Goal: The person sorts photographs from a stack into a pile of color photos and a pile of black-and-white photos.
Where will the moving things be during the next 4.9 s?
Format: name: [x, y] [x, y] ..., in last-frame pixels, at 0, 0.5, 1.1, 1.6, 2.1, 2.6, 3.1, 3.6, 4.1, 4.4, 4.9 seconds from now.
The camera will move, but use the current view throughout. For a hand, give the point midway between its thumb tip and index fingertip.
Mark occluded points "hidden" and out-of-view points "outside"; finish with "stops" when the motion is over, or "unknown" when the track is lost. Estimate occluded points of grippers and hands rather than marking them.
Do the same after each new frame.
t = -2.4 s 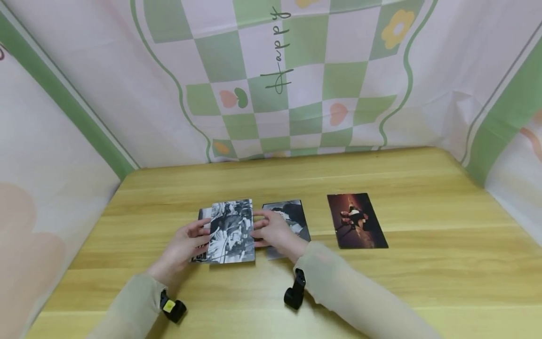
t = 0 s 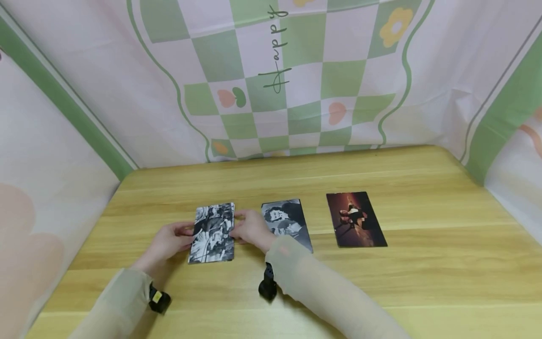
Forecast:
left hand: [205, 233] [206, 232] [205, 228] [211, 224] [227, 223] [251, 223] [268, 225] [271, 224] stops
right hand: [242, 224] [243, 227] [244, 223] [249, 216] [261, 215] [284, 214] [299, 213] [310, 210] [315, 211] stops

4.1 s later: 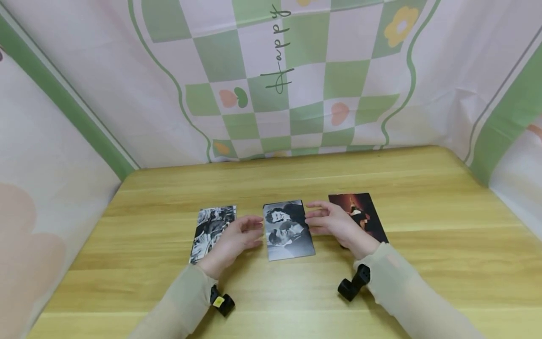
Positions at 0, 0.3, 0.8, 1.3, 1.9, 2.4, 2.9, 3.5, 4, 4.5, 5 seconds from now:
black-and-white close-up photo of a couple: [288, 230] [288, 230] [288, 230] [288, 230] [289, 232] [287, 231] [286, 230] [286, 231] [284, 231] [280, 231] [276, 233]
right hand: [318, 212] [319, 215] [320, 216] [320, 217] [320, 217] [320, 216] [319, 215] [315, 217] [313, 218] [310, 217] [306, 219]

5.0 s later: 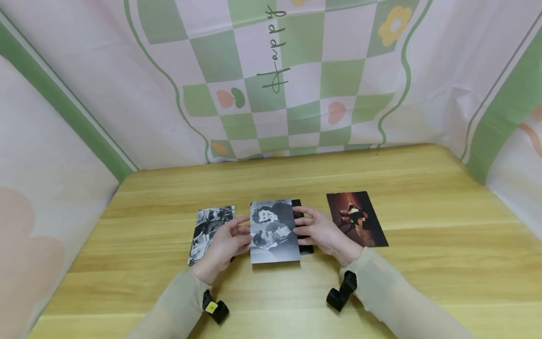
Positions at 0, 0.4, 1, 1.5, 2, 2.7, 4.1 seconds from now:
black-and-white close-up photo of a couple: [274, 231] [265, 233] [252, 234] [238, 236] [230, 236] [215, 235] [211, 235]
left hand: [262, 227] [255, 228] [242, 230] [228, 233] [220, 232] [207, 233] [204, 234]
right hand: [305, 218] [297, 221] [283, 221] [269, 222] [261, 223] [247, 222] [242, 223]

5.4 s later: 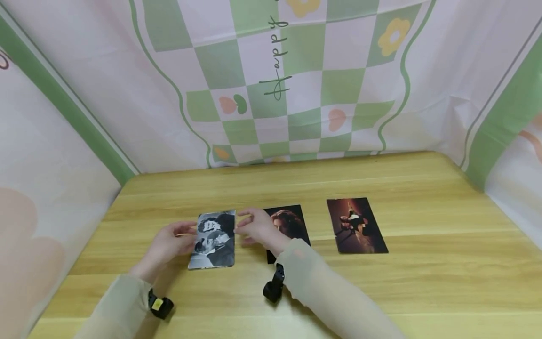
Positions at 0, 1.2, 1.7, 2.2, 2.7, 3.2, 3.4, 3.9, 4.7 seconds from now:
left hand: [209, 231] [245, 226] [264, 227] [271, 233] [271, 230] stops
right hand: [246, 222] [281, 214] [293, 212] [304, 215] [313, 214] [316, 217] stops

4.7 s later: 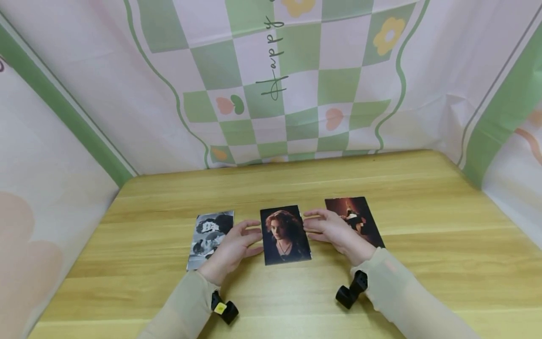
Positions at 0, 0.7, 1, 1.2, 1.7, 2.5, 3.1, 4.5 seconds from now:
color portrait photo of a red-haired woman: [285, 234] [279, 234] [277, 235] [280, 236] [292, 237] [330, 231] [351, 222] [355, 223]
left hand: [272, 228] [269, 230] [271, 231] [274, 232] [284, 233] [318, 226] [340, 218] [343, 221]
right hand: [315, 218] [310, 222] [308, 222] [308, 220] [320, 220] [357, 215] [376, 209] [381, 212]

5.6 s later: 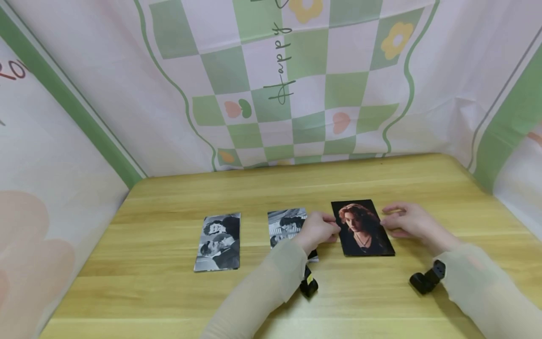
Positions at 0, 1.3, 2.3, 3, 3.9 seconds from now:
left hand: [350, 224] [329, 216] [290, 226] [279, 227] [278, 226]
right hand: [393, 217] [362, 209] [333, 220] [325, 222] [323, 223]

